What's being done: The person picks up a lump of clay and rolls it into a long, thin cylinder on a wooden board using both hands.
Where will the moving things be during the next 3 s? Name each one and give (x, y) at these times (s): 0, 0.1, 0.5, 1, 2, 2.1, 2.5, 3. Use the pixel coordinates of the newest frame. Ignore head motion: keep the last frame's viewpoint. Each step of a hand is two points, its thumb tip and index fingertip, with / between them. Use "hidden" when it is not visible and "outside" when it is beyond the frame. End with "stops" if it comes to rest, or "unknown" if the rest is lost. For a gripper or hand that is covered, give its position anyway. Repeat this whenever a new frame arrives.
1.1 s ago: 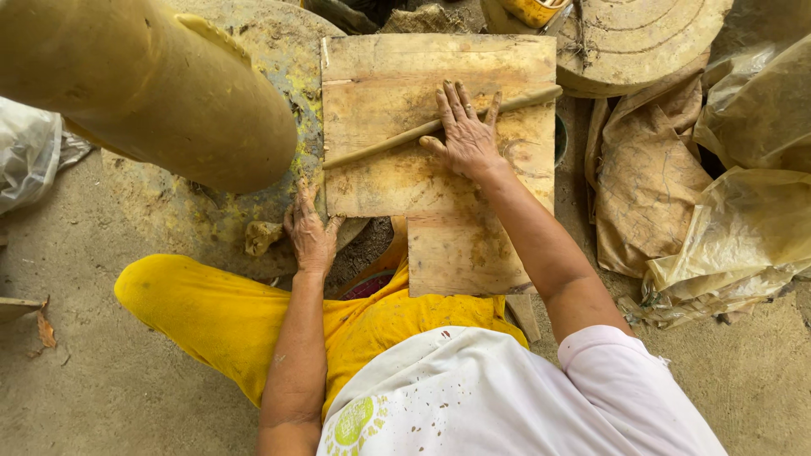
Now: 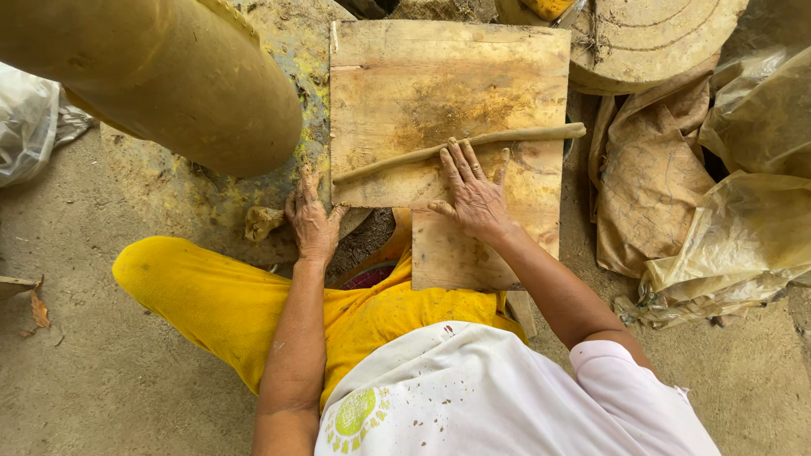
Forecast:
long thin clay coil: (457, 143) (457, 139) (454, 136) (454, 127) (460, 136) (459, 135) (456, 126) (460, 124)
right hand: (426, 204)/(445, 149) (420, 187)/(439, 133) (416, 189)/(436, 134) (392, 171)/(413, 118) (475, 174)/(504, 130) (484, 161)/(513, 119) (486, 145)/(510, 100) (472, 130)/(496, 83)

